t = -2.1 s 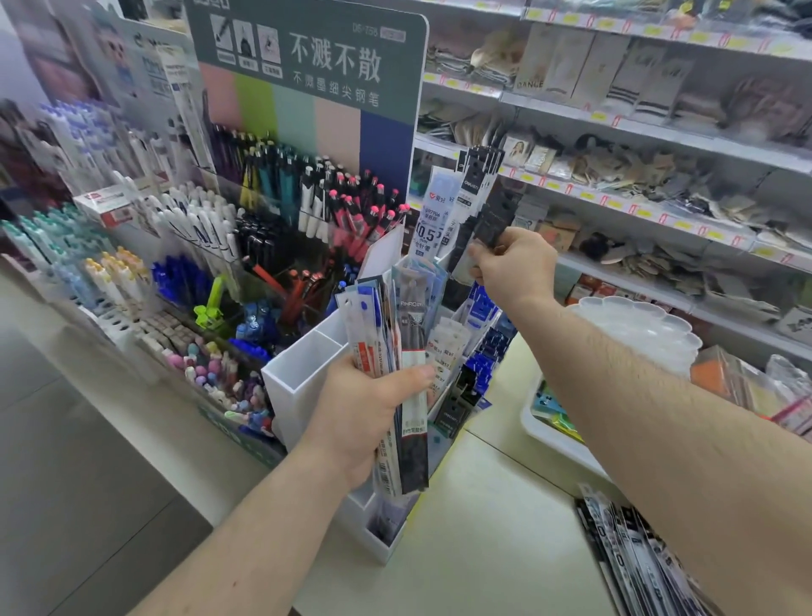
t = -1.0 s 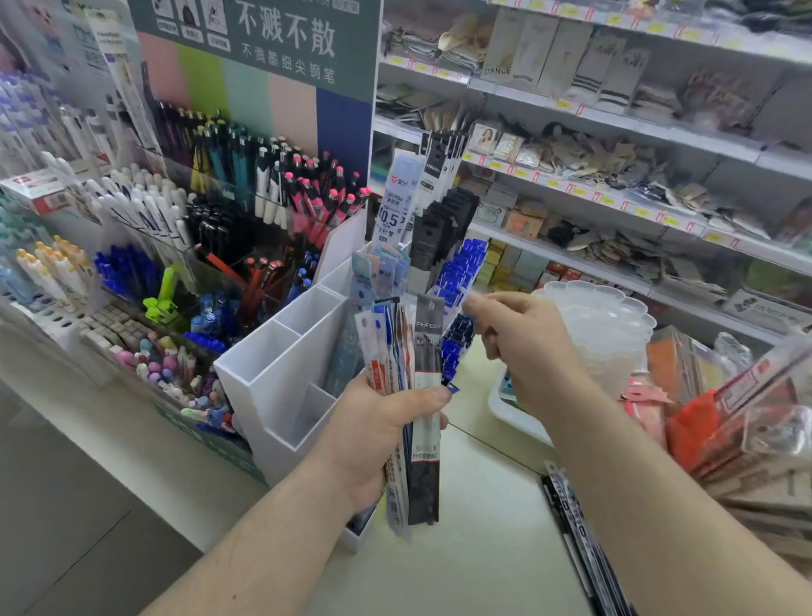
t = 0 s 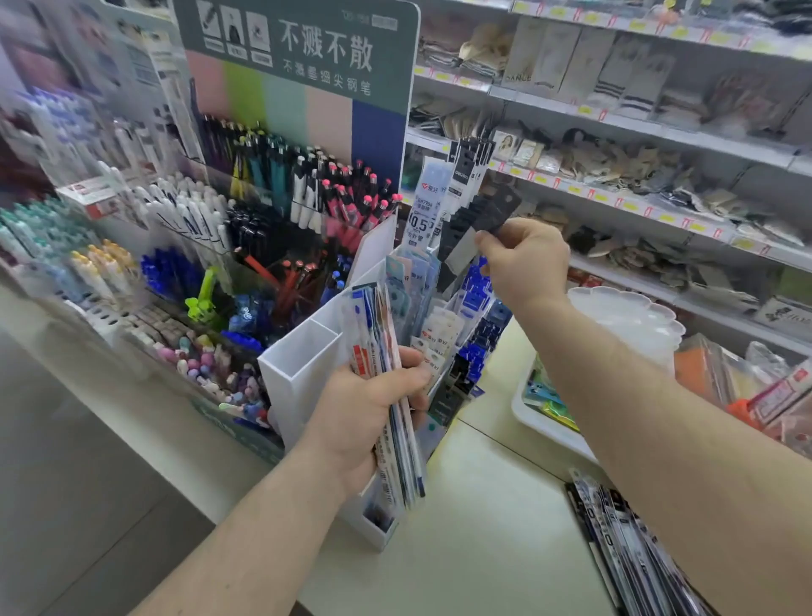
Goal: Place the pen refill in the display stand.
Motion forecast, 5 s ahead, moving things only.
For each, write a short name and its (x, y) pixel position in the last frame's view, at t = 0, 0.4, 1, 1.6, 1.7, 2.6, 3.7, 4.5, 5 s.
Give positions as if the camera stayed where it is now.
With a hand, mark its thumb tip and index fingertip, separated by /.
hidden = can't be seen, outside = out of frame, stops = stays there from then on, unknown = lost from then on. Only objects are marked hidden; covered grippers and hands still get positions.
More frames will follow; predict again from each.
bundle of pen refill packs: (384, 394) (382, 402) (397, 402) (471, 463) (488, 473) (480, 491) (461, 459) (434, 462) (411, 476)
black refill pack: (477, 235) (462, 231) (457, 246) hidden hidden hidden hidden hidden hidden
pink refill pack: hidden hidden hidden (491, 461) (514, 477) (530, 535) (543, 496) (515, 488) (466, 490)
pink refill pack: hidden hidden hidden hidden hidden (510, 457) (505, 444) (479, 473) (458, 487)
left hand: (429, 374)/(422, 361) (424, 384)/(418, 371) (437, 383)/(434, 367) (517, 459)/(533, 431) (527, 476)/(555, 445) (514, 483)/(541, 476) (494, 454)/(499, 426) (480, 461)/(477, 435) (465, 471)/(455, 445)
right hand: (478, 230)/(473, 245) (465, 221)/(461, 225) (444, 270)/(446, 280) (471, 406)/(478, 414) (496, 419)/(492, 423) (539, 459)/(523, 477) (560, 442)/(549, 456) (523, 428)/(538, 446) (473, 451)/(470, 461)

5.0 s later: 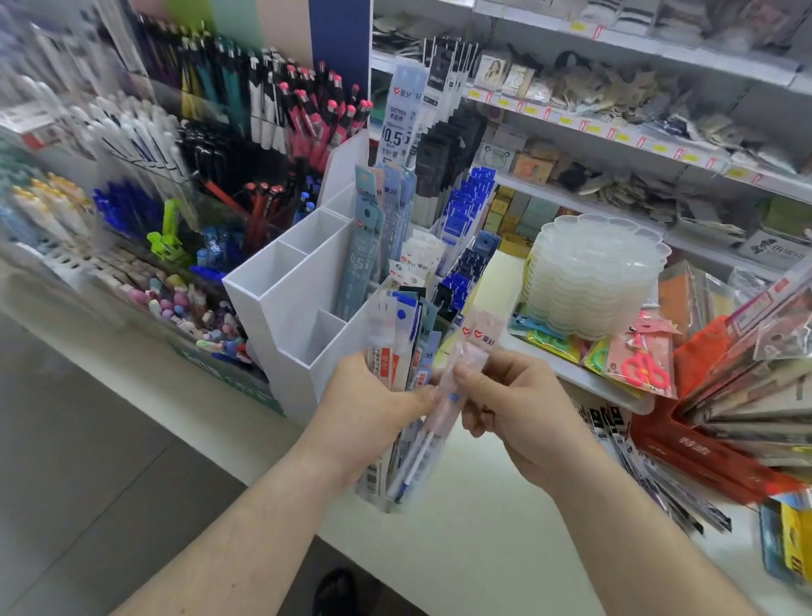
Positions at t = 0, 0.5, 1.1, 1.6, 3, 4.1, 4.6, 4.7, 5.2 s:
bundle of pen refill packs: (392, 394) (300, 391) (285, 373) (288, 365) (465, 350) (430, 364) (402, 352) (373, 340) (271, 341)
pink refill pack: (447, 404) (501, 360) (450, 247) (357, 248) stops
pink refill pack: (439, 401) (496, 357) (444, 243) (353, 245) (359, 251) (359, 251) (359, 251) hidden hidden
periwinkle blue refill pack: hidden (324, 412) (313, 389) (318, 380) (494, 352) (536, 372) (540, 381) (523, 361) (380, 232)
black and gold refill pack: hidden hidden hidden hidden hidden hidden (423, 329) (391, 318) (305, 314)
left hand: (445, 386)/(436, 363) (342, 373)/(340, 355) (329, 349)/(327, 329) (332, 341)/(330, 324) (506, 369)/(496, 350) (466, 374)/(466, 350) (447, 351)/(436, 328) (418, 339)/(406, 321) (325, 333)/(312, 318)
right hand: (454, 368)/(450, 377) (521, 338)/(519, 348) (460, 233)/(459, 241) (358, 238)/(363, 253) (452, 449)/(455, 444) (533, 319)/(508, 340) (533, 334)/(481, 338) (522, 315)/(483, 325) (382, 229)/(381, 252)

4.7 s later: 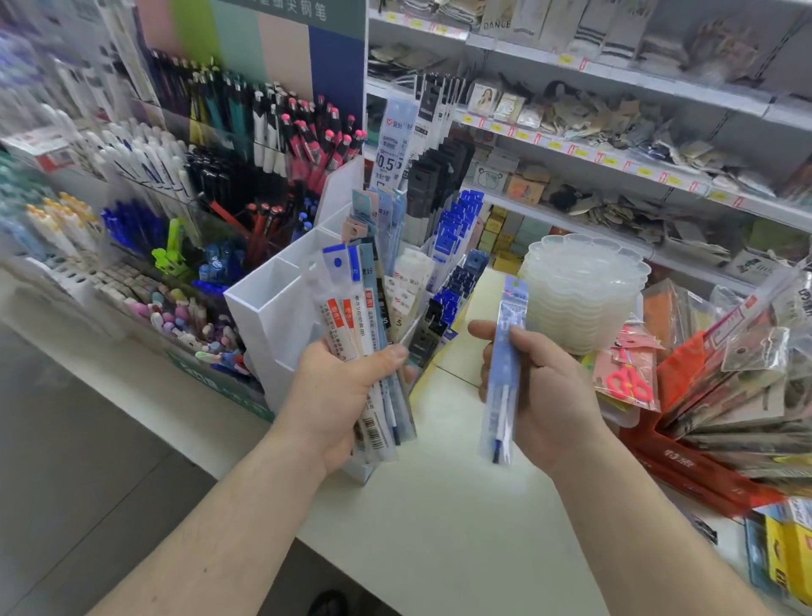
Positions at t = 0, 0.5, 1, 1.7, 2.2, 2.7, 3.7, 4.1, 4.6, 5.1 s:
bundle of pen refill packs: (364, 351) (268, 350) (332, 363) (374, 353) (358, 357) (353, 366) (357, 370) (358, 371) (368, 371) (374, 378)
periwinkle blue refill pack: (504, 371) (363, 249) stops
black and gold refill pack: (381, 330) (270, 328) (341, 343) (470, 329) (520, 323) (490, 315) (428, 330) (416, 331) stops
left hand: (406, 350)/(395, 333) (318, 343)/(307, 329) (368, 365)/(362, 339) (412, 351)/(410, 337) (396, 351)/(395, 339) (396, 358)/(393, 349) (397, 366)/(393, 355) (399, 368)/(394, 357) (411, 368)/(405, 358) (418, 376)/(414, 362)
right hand: (504, 328)/(468, 337) (373, 247)/(372, 269) (377, 278)/(378, 298) (481, 292)/(466, 301) (531, 305)/(490, 292) (486, 317)/(487, 318) (436, 330)/(437, 328) (430, 319)/(432, 320) (463, 339)/(462, 333) (444, 325)/(442, 328)

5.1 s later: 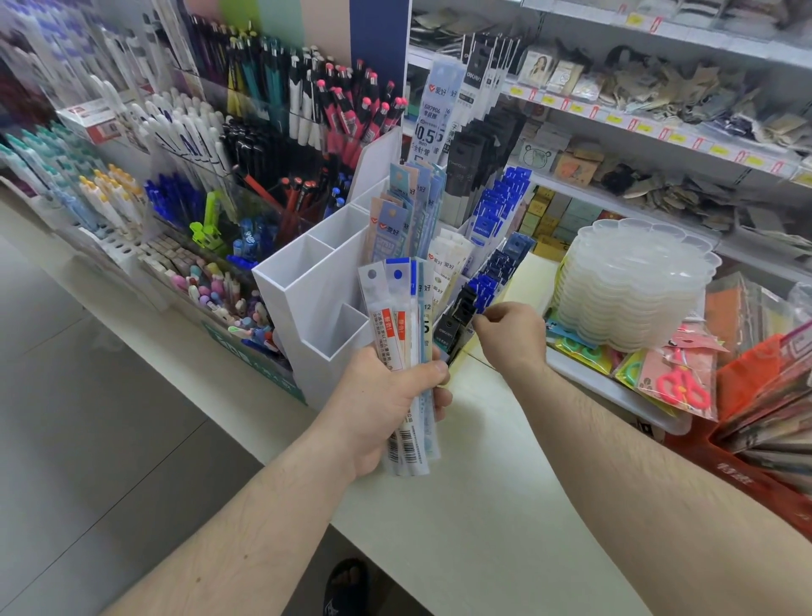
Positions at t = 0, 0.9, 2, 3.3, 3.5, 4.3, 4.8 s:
bundle of pen refill packs: (402, 366) (430, 378) (494, 374) (485, 338) (470, 335) (466, 326) (457, 325)
white refill pack with red label: hidden (422, 381) (520, 382) (590, 336) (584, 325) (582, 382) (554, 372)
left hand: (449, 367)/(446, 352) (476, 388)/(474, 369) (528, 394)/(544, 369) (542, 367)/(507, 346) (523, 360)/(494, 338) (510, 329)/(509, 310) (522, 341)/(506, 318)
right hand: (480, 312)/(478, 316) (487, 335)/(485, 332) (510, 357)/(519, 356) (619, 297)/(601, 302) (602, 287)/(587, 294) (504, 396)/(524, 400) (492, 389)/(521, 386)

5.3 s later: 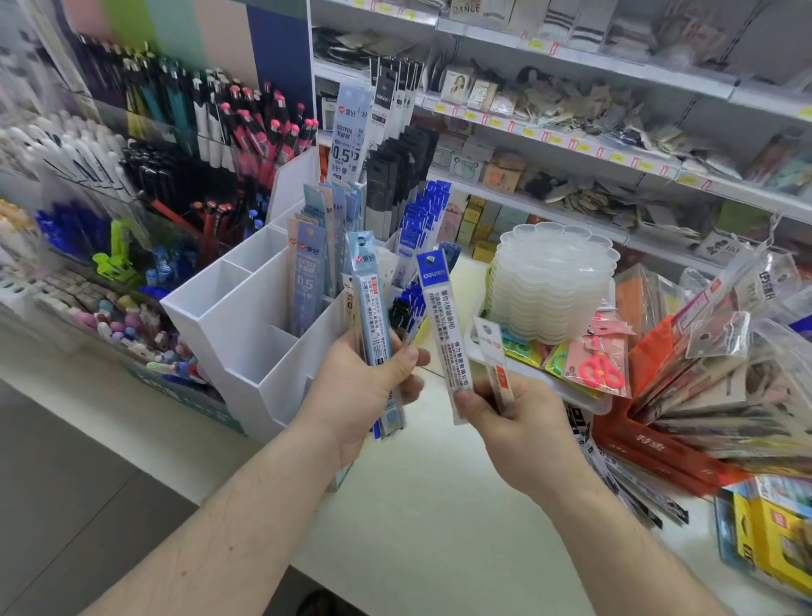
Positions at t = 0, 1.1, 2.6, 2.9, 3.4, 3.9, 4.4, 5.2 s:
bundle of pen refill packs: (374, 337) (344, 354) (365, 362) (396, 369) (399, 360) (403, 362) (385, 357) (375, 366)
white refill pack with red label: (500, 381) (545, 321) (453, 338) (465, 347) (488, 351) (482, 354) (452, 373) (430, 368)
blue-topped white refill pack: (447, 335) (490, 321) hidden hidden hidden hidden hidden hidden
light blue refill packs: (374, 330) (350, 354) (371, 362) (424, 369) (435, 364) (430, 358) (418, 355) (413, 349)
black and gold refill pack: hidden hidden hidden hidden (404, 350) (409, 358) (389, 355) (382, 357)
left hand: (413, 350)/(400, 348) (383, 370)/(379, 356) (405, 383)/(394, 363) (417, 384)/(428, 359) (431, 380)/(421, 349) (437, 380)/(435, 358) (420, 375)/(412, 349) (420, 401)/(409, 364)
right hand: (458, 390)/(471, 414) (495, 311)/(499, 327) (393, 343)/(400, 348) (418, 356)/(413, 350) (432, 356)/(431, 347) (448, 337)/(439, 345) (441, 365)/(424, 338) (420, 375)/(424, 375)

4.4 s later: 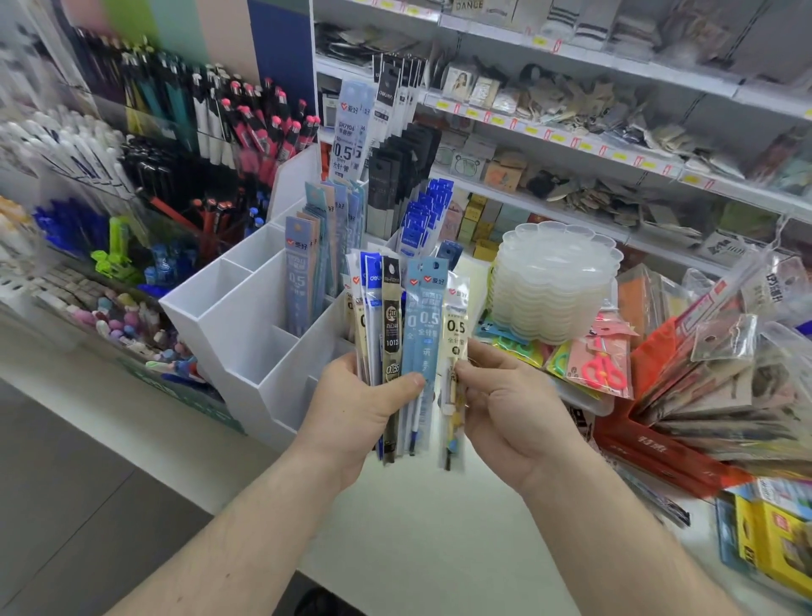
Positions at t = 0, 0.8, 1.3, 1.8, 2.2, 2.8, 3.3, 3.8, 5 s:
bundle of pen refill packs: (387, 358) (376, 368) (298, 339) (237, 336) (252, 341) (296, 340) (189, 333) (222, 343) (291, 321)
white refill pack with red label: (454, 375) (433, 369) (443, 317) (389, 299) (365, 304) hidden hidden hidden hidden
light blue refill packs: (420, 356) (415, 350) (343, 332) (291, 323) (302, 329) (343, 334) (381, 247) (309, 262) hidden
black and gold refill pack: (391, 356) (384, 358) (302, 331) (246, 329) (260, 335) (305, 325) (209, 325) (243, 345) (450, 294)
left hand: (422, 377)/(414, 350) (422, 403)/(411, 366) (344, 358)/(329, 335) (293, 351)/(277, 322) (302, 358)/(289, 331) (340, 360)/(329, 330) (238, 331)/(234, 322) (273, 342)/(271, 329) (319, 322)/(332, 310)
right hand: (443, 366)/(426, 339) (422, 377)/(427, 377) (457, 309)/(471, 319) (398, 303)/(390, 303) (363, 323)/(359, 329) (345, 320)/(352, 341) (381, 245)/(376, 254) (297, 283)/(303, 294) (459, 266)/(461, 287)

